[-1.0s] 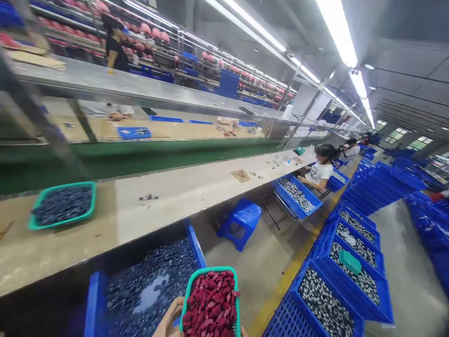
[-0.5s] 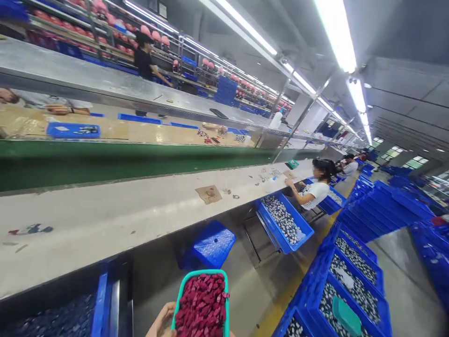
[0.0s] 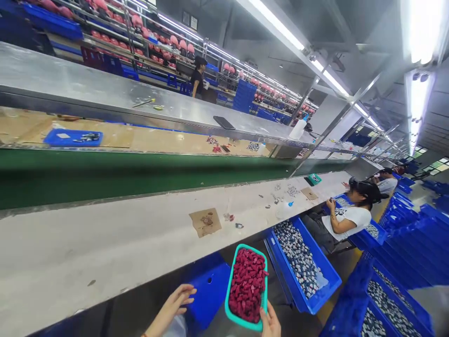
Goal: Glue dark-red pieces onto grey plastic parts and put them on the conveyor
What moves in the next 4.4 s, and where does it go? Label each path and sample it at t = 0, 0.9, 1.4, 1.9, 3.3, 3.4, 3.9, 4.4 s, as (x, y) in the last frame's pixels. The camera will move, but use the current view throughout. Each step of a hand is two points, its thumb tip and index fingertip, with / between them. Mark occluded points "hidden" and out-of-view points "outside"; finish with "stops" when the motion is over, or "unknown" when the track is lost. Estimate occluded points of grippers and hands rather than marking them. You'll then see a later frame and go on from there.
teal basket of dark-red pieces: hidden (255, 198) (240, 191) stops
left hand: (195, 290)/(195, 290) (190, 234)/(186, 233) (187, 231)/(184, 228) (174, 222)/(170, 214) (188, 211)/(186, 205) (188, 211)/(186, 206) (184, 215)/(182, 211) (182, 220)/(180, 216)

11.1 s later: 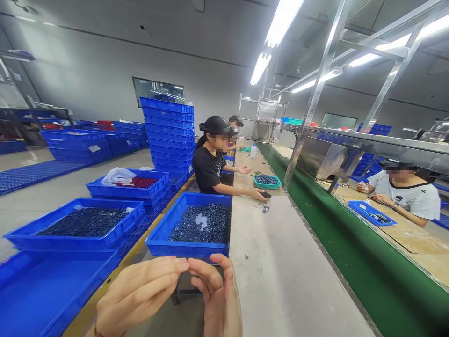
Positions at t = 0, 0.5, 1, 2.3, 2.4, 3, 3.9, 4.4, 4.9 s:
left hand: (170, 273)/(182, 276) (170, 271)/(182, 274) (179, 285)/(187, 269) (169, 284)/(188, 272) (170, 287)/(189, 274) (174, 294)/(194, 274) outside outside outside
right hand: (231, 266)/(210, 260) (235, 267)/(211, 262) (197, 279)/(189, 272) (207, 292)/(196, 295) (206, 294)/(196, 296) (211, 296)/(197, 299) outside outside outside

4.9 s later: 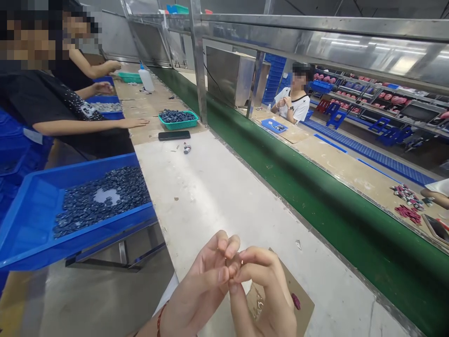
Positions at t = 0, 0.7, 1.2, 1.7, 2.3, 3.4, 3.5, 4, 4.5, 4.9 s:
left hand: (232, 266)/(221, 254) (235, 261)/(222, 259) (232, 256)/(224, 248) (232, 261)/(226, 250) (233, 261)/(223, 255) (228, 274)/(216, 271) (229, 274)/(216, 271) (230, 279)/(218, 277) (198, 313)/(178, 312) outside
right hand: (238, 273)/(230, 282) (239, 268)/(230, 279) (239, 267)/(231, 271) (235, 271)/(225, 278) (236, 269)/(229, 282) (241, 277)/(233, 292) (241, 280)/(232, 292) (239, 281)/(229, 297) (216, 305)/(203, 313) (205, 329)/outside

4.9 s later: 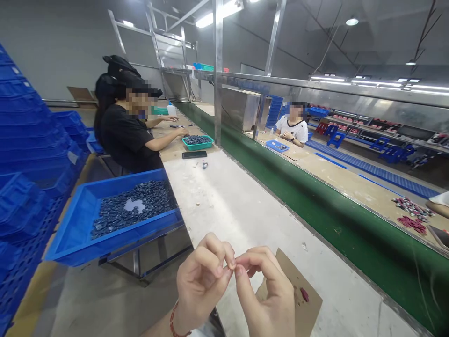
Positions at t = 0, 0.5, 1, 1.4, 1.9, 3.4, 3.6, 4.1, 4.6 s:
left hand: (230, 262)/(221, 281) (225, 300)/(224, 333) (246, 316)/outside (274, 278)/(255, 279) (342, 267)/(323, 268) (350, 265)/(332, 261) (348, 258)/(328, 250) (344, 255)/(324, 246) (341, 255)/(323, 244)
right hand: (240, 265)/(233, 270) (235, 287)/(226, 301) (246, 305)/(236, 317) (272, 282)/(265, 287) (328, 278)/(322, 276) (336, 274)/(331, 271) (337, 271)/(332, 267) (338, 265)/(333, 260) (338, 266)/(332, 264)

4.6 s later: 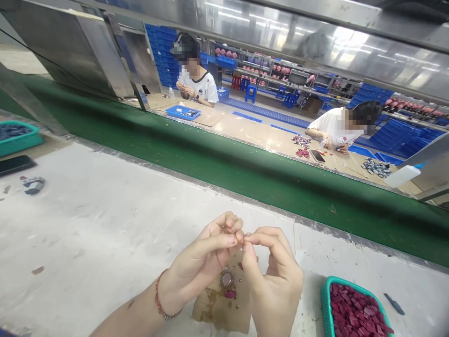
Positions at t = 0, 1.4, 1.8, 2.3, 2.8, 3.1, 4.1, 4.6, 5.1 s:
left hand: (242, 237)/(228, 228) (242, 244)/(229, 236) (246, 249)/(233, 246) (245, 249)/(232, 252) (243, 246)/(229, 248) (249, 250)/(233, 253) (241, 245)/(227, 246) (249, 247)/(229, 250) (242, 244)/(224, 246)
right hand: (247, 242)/(240, 245) (249, 250)/(246, 256) (252, 251)/(249, 260) (252, 252)/(248, 262) (249, 253)/(257, 264) (252, 256)/(260, 264) (248, 252)/(257, 258) (248, 256)/(251, 257) (248, 255)/(262, 263)

